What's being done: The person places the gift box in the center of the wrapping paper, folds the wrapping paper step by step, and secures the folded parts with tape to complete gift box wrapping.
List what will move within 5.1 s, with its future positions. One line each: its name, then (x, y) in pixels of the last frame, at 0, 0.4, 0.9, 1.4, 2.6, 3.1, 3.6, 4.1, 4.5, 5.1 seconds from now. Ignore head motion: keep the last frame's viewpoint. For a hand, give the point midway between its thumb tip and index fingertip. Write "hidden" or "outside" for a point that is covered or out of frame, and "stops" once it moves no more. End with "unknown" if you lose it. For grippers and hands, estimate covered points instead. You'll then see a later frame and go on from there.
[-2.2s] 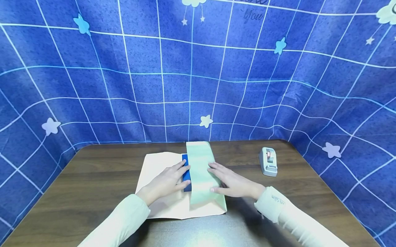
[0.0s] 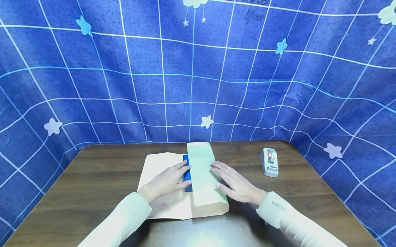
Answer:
mint green and peach wrapping paper: (189, 183) (189, 183) (188, 183) hidden hidden (183, 181) (189, 180) (198, 179) stops
left hand: (187, 174) (186, 173) (186, 173) (183, 174) (136, 179) (147, 177) (159, 177) (174, 169) (179, 170) (183, 169)
right hand: (210, 176) (206, 168) (203, 167) unknown

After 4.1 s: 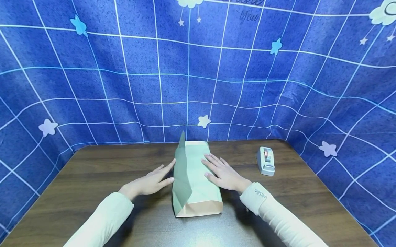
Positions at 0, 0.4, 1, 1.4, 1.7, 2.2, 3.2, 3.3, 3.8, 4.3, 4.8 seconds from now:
left hand: (170, 169) (175, 169) (179, 169) (182, 169) (183, 169) (181, 165) (175, 155) (176, 155) (179, 153) (179, 166) (177, 177)

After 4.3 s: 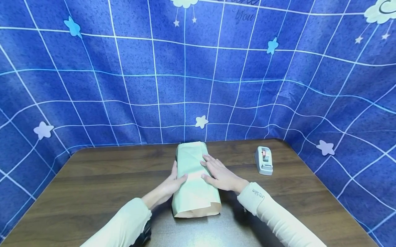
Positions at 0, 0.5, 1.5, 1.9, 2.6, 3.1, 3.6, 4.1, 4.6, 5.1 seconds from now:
left hand: (177, 167) (175, 178) (175, 185) (177, 167) (177, 155) (182, 163) (185, 168) stops
right hand: (198, 169) (197, 169) (197, 168) (198, 168) (198, 169) (198, 166) (199, 166) (201, 164) (201, 164) (223, 156)

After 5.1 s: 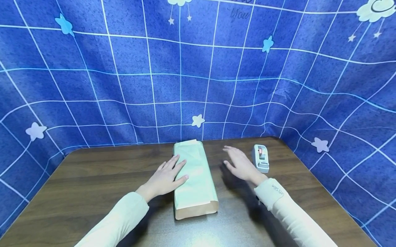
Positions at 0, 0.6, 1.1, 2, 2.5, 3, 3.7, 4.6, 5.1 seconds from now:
right hand: (220, 155) (258, 157) (260, 165) (259, 162) (262, 159) (264, 163) (263, 161) (262, 169) (261, 169)

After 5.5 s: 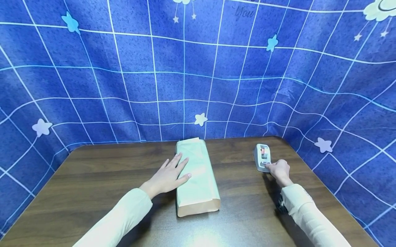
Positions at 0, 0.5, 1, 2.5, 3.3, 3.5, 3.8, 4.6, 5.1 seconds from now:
small piece of clear tape: (266, 165) (268, 164) (242, 155) (205, 162) (205, 162) (205, 163) (205, 160) hidden hidden
right hand: (265, 169) (265, 168) (239, 155) (200, 162) (200, 162) (200, 161) (200, 160) (201, 166) (202, 172)

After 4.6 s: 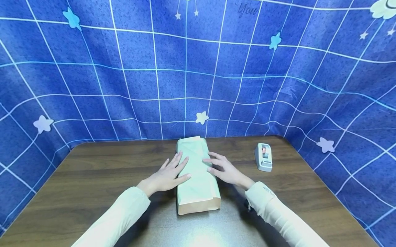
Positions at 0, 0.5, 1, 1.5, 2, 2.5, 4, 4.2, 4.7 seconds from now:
right hand: (202, 165) (203, 171) (201, 173) stops

